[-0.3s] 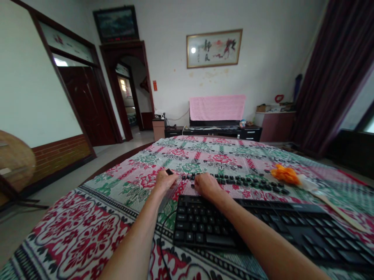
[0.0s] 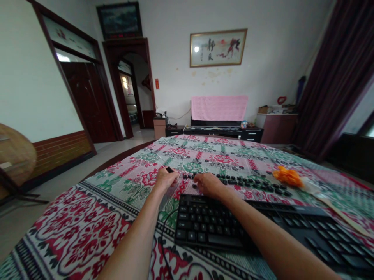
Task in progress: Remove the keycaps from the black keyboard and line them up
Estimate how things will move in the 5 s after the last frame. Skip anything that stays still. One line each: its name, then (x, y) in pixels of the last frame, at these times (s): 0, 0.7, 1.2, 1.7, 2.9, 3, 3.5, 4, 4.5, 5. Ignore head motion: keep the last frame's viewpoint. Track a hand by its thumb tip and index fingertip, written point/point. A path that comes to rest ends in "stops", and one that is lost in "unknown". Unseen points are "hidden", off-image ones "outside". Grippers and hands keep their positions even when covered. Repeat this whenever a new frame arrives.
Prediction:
black-handled wire keycap puller: (169, 170) (164, 169) (165, 169) (165, 169) (180, 183) (182, 185) (185, 188) (183, 184) (184, 186) (192, 191)
black keycap: (195, 184) (182, 173) (180, 176) (181, 174) (184, 175) stops
left hand: (178, 175)/(177, 174) (171, 170)/(170, 171) (171, 171)/(171, 171) (172, 172)/(172, 171) (188, 195)/(188, 195) (188, 197)/(188, 196) (190, 198)/(190, 197) (189, 194)/(188, 193) stops
right hand: (201, 184)/(194, 182) (184, 176)/(182, 174) (183, 177)/(181, 176) (184, 176)/(183, 175) (199, 191)/(200, 197) stops

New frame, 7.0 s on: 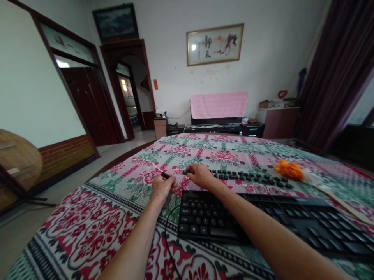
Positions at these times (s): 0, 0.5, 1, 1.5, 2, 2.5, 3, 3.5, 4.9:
black-handled wire keycap puller: (165, 176) (163, 176) (165, 176) (169, 178) (173, 178) (175, 177) (178, 180) (176, 178) (174, 178)
left hand: (176, 177)/(172, 176) (173, 176)/(170, 175) (174, 176)/(170, 175) (179, 181)/(176, 180) (184, 186)/(181, 186) (184, 186)/(183, 185) (185, 187)/(183, 189) (185, 186)/(183, 181) (184, 185)/(183, 186)
right hand: (190, 174)/(187, 171) (182, 172)/(180, 170) (182, 173)/(180, 170) (186, 178)/(184, 180) (201, 192)/(194, 197) (199, 188)/(192, 191) stops

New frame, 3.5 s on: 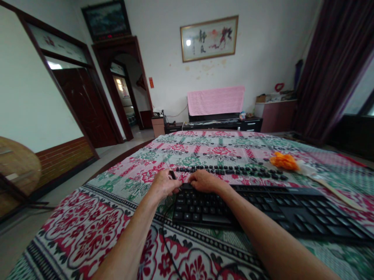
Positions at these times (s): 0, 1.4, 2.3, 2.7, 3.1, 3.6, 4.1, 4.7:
black-handled wire keycap puller: (172, 175) (170, 176) (170, 177) (179, 179) (183, 180) (178, 171) (169, 169) (171, 169)
black keycap: hidden hidden hidden hidden hidden (188, 185) (181, 181) (185, 173)
left hand: (181, 183)/(179, 178) (180, 182)/(179, 183) (180, 183)/(180, 179) (180, 184)/(183, 182) (183, 185)/(187, 183) (181, 177)/(183, 174) (179, 176)/(178, 171) (184, 170)/(181, 169)
right hand: (195, 184)/(189, 187) (196, 184)/(189, 187) (195, 184)/(189, 186) (195, 184)/(188, 186) (194, 184)/(188, 186) (195, 185)/(188, 187) (183, 187)/(183, 186) (186, 178)/(184, 177)

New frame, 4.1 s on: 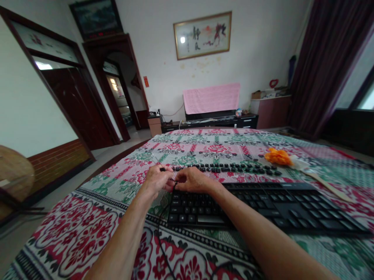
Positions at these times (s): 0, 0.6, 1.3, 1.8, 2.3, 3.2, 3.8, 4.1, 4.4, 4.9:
black-handled wire keycap puller: (163, 170) (165, 170) (158, 176) (158, 176) (155, 176) (156, 177) (157, 177) (158, 179) (158, 173) (163, 179)
black keycap: (176, 181) (179, 172) (183, 175) (185, 176) (169, 167) stops
left hand: (173, 176)/(172, 171) (178, 170)/(176, 169) (166, 173)/(166, 172) (164, 175)/(164, 173) (161, 173)/(160, 171) (162, 174)/(161, 172) (162, 174)/(162, 172) (164, 177)/(164, 175) (166, 175)/(164, 167) (173, 188)/(176, 180)
right hand: (178, 187)/(178, 186) (181, 177)/(179, 177) (186, 176)/(182, 176) (186, 177)/(185, 179) (169, 168)/(169, 166) (170, 167)/(173, 169) (172, 165)/(172, 166) (183, 172)/(185, 175) (195, 175)/(190, 176) (190, 182)/(185, 182)

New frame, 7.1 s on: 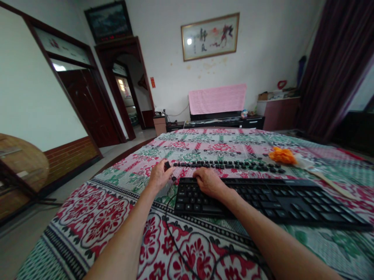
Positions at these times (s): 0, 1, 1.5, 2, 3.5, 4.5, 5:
black-handled wire keycap puller: (167, 166) (170, 163) (170, 170) (175, 172) (169, 167) stops
black keycap: (174, 179) (178, 171) (183, 170) (182, 171) (174, 165) stops
left hand: (175, 168)/(172, 167) (176, 163)/(176, 164) (175, 174)/(178, 172) (181, 173)/(183, 170) (172, 169)/(172, 166) stops
right hand: (199, 177)/(194, 179) (182, 173)/(182, 173) (187, 170)/(185, 169) (187, 172)/(184, 168) (194, 175)/(193, 180) (198, 179)/(197, 184) (197, 178)/(195, 183)

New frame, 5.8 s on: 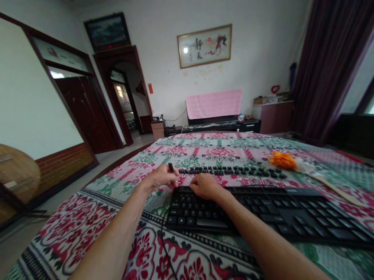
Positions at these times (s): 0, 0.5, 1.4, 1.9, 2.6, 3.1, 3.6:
black-handled wire keycap puller: (171, 168) (171, 173) (176, 182) stops
left hand: (179, 179)/(178, 175) (180, 183)/(182, 181) (181, 192)/(184, 189) (187, 192)/(186, 192) (184, 191)/(184, 195) (184, 192)/(182, 192) (183, 193)/(183, 185)
right hand: (194, 186)/(192, 188) (194, 183)/(189, 181) (197, 180)/(190, 180) (196, 182)/(190, 183) (205, 186)/(199, 188) stops

